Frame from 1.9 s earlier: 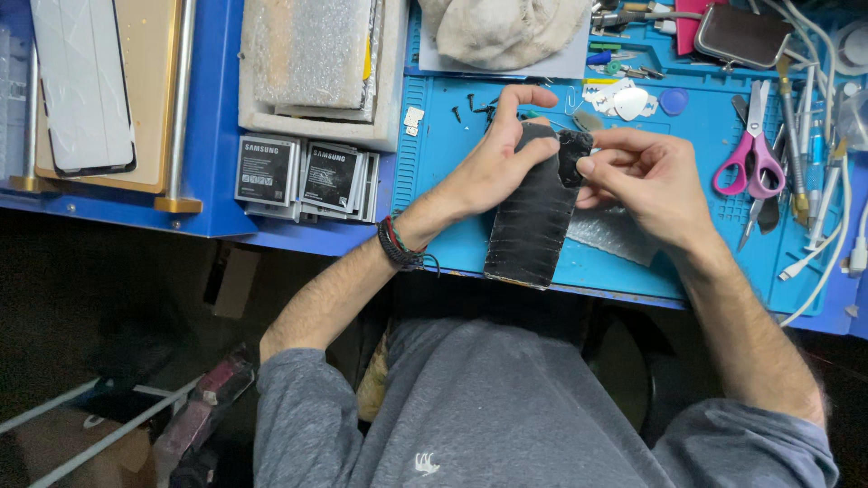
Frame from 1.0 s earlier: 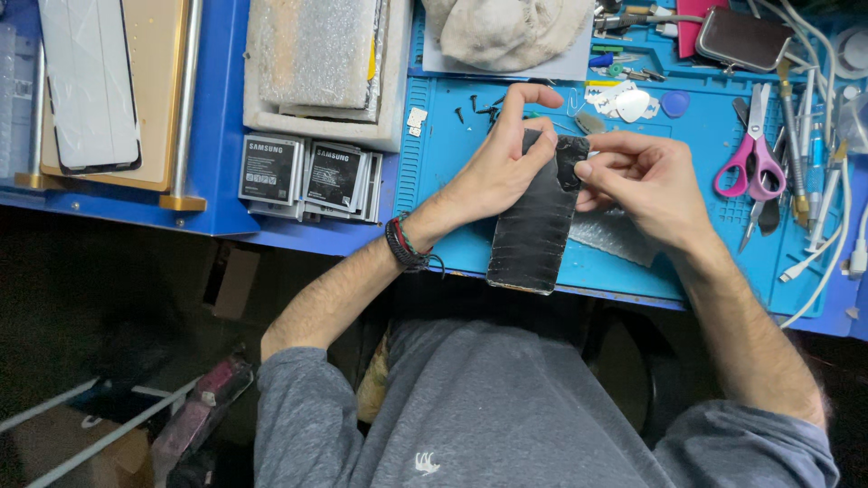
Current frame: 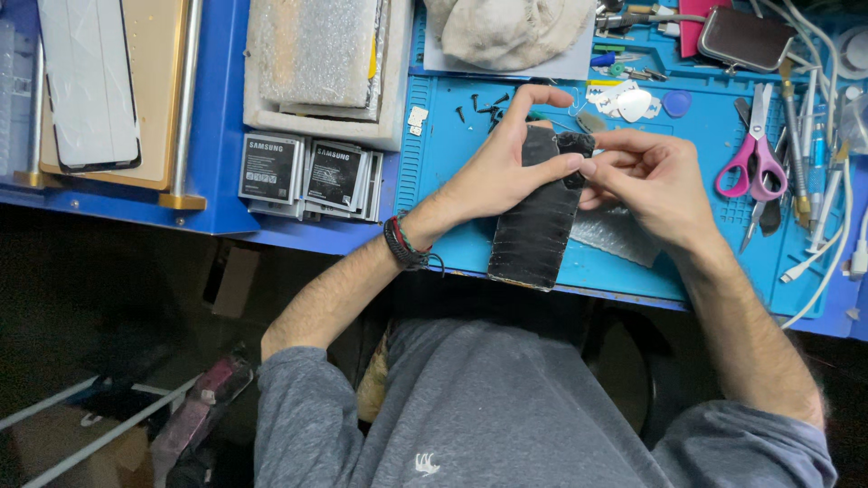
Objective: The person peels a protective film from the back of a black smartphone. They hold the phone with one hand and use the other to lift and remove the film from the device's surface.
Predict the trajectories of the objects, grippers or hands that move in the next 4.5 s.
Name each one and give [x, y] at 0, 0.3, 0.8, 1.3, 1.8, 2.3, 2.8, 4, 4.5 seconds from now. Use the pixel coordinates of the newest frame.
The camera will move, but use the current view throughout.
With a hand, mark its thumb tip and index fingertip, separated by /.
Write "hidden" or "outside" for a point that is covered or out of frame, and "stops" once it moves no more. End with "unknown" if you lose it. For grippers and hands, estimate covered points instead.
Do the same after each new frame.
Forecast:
black smartphone: [538, 209] [539, 210] [536, 209] [536, 204] [558, 189] [551, 188] [548, 191] stops
clear protective film: hidden hidden hidden hidden [579, 136] [559, 133] [554, 131] [565, 136] [570, 141]
left hand: [578, 159]/[568, 108] [556, 154]/[550, 112] [561, 158]/[552, 111] [558, 127]/[555, 94] [567, 157]/[580, 128] [552, 152]/[555, 128] [553, 156]/[545, 141] [549, 156]/[548, 135] [547, 156]/[548, 121]
right hand: [583, 165]/[586, 145] [586, 167]/[588, 143] [585, 168]/[588, 142] [584, 158]/[582, 150] [601, 135]/[617, 108] [570, 143]/[575, 141] [559, 143]/[582, 158] [588, 154]/[581, 154] [596, 159]/[590, 157]

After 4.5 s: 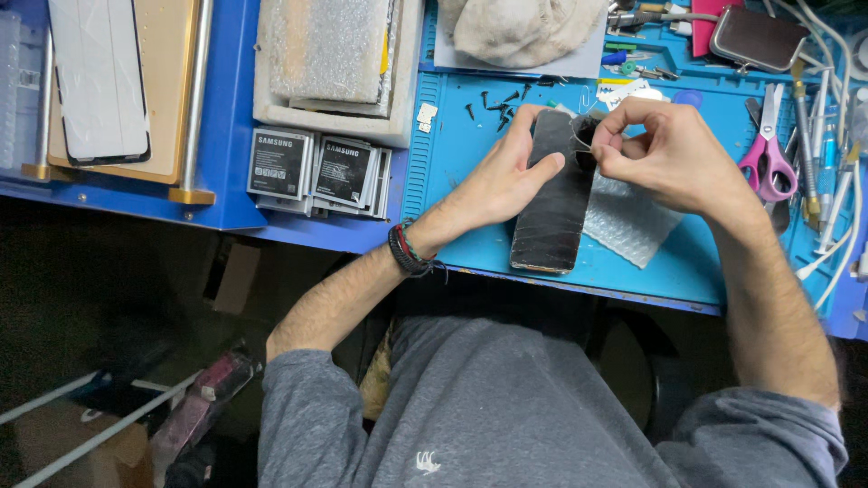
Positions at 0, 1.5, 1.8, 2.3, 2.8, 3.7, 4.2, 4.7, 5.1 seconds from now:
clear protective film: [582, 141] [578, 140] [572, 135] [578, 133] [573, 135] [576, 131] [580, 133] [567, 130] [562, 132]
right hand: [608, 159]/[602, 158] [615, 147]/[590, 145] [565, 147]/[581, 142] [581, 142]/[593, 148] [577, 141]/[602, 149] [581, 136]/[614, 155] [592, 136]/[598, 118] [590, 125]/[600, 121] [574, 130]/[580, 132]

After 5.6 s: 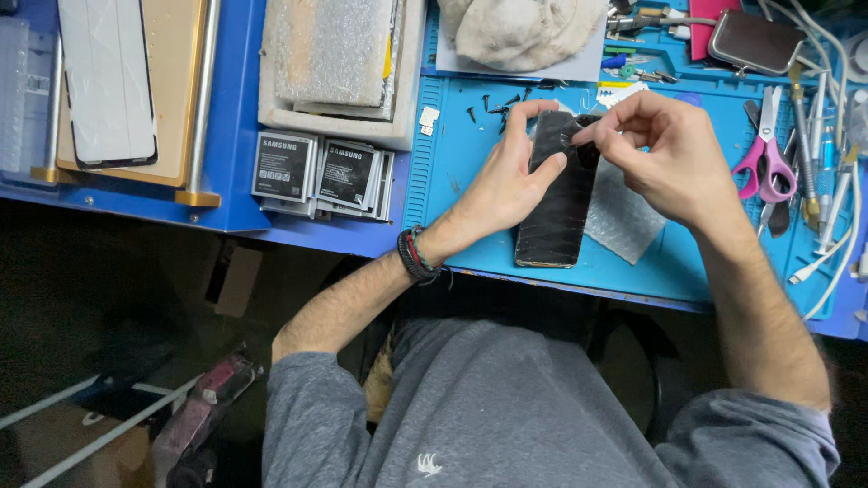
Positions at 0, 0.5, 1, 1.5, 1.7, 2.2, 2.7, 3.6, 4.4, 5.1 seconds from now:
left hand: [561, 157]/[556, 112] [561, 156]/[555, 112] [563, 158]/[556, 111] [562, 158]/[556, 111] [562, 157]/[556, 110] [561, 157]/[555, 111] [562, 157]/[555, 112] [558, 158]/[576, 118] stops
right hand: [595, 128]/[604, 142] [592, 125]/[601, 130] [591, 127]/[582, 132] [577, 133]/[588, 132] [581, 129]/[584, 138] [590, 135]/[595, 140] [594, 143]/[601, 144] [597, 133]/[578, 130] [580, 133]/[581, 137] [581, 132]/[585, 139]

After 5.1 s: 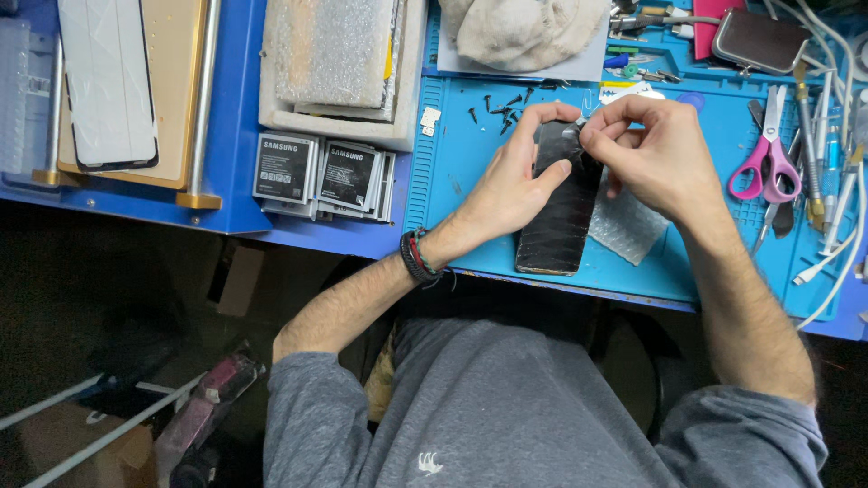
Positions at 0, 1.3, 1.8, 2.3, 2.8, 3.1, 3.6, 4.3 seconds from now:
left hand: [564, 166]/[574, 118] [561, 165]/[571, 97] [578, 162]/[572, 90] [558, 129]/[576, 125] [547, 124]/[557, 141] [549, 124]/[557, 140] [548, 125]/[559, 138] [547, 122]/[559, 131]
right hand: [584, 133]/[588, 140] [587, 120]/[591, 129] [593, 119]/[600, 125] [580, 135]/[588, 138] [585, 135]/[590, 142] [587, 137]/[591, 143] [591, 143]/[589, 145] [602, 150]/[605, 146]

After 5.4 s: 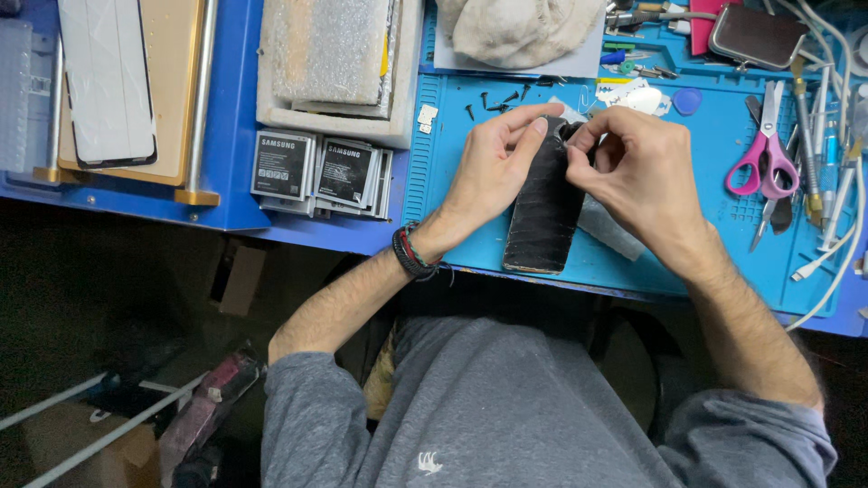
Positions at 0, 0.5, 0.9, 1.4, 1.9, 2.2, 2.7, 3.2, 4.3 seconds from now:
right hand: [566, 144]/[580, 153] [590, 154]/[577, 160] [564, 154]/[609, 126] [574, 145]/[576, 150] [586, 145]/[590, 147] [589, 138]/[593, 147] [573, 150]/[589, 135] [560, 150]/[575, 152] [583, 150]/[600, 110]

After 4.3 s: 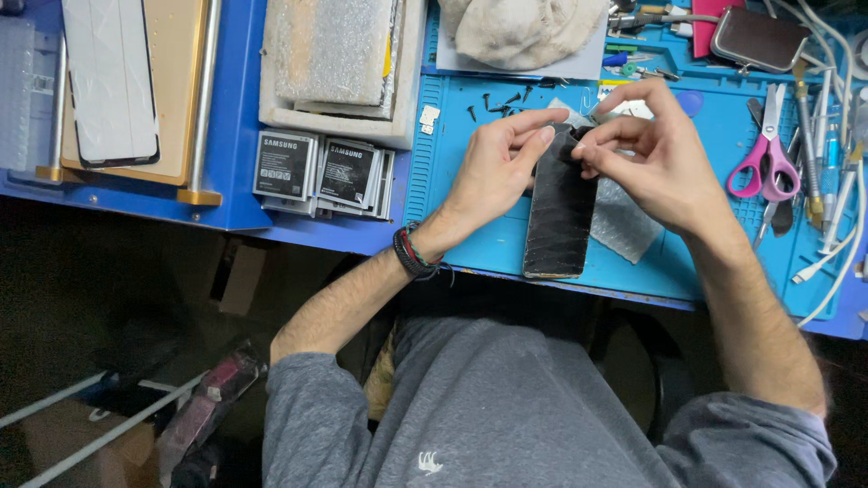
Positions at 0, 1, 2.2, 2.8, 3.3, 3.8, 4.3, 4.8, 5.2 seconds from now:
right hand: [584, 153]/[601, 113] [568, 138]/[576, 139] [580, 146]/[568, 128] [566, 138]/[574, 140] [570, 143]/[580, 146] [572, 149]/[583, 147] [569, 139]/[586, 117] [579, 139]/[618, 121] [582, 141]/[617, 125]

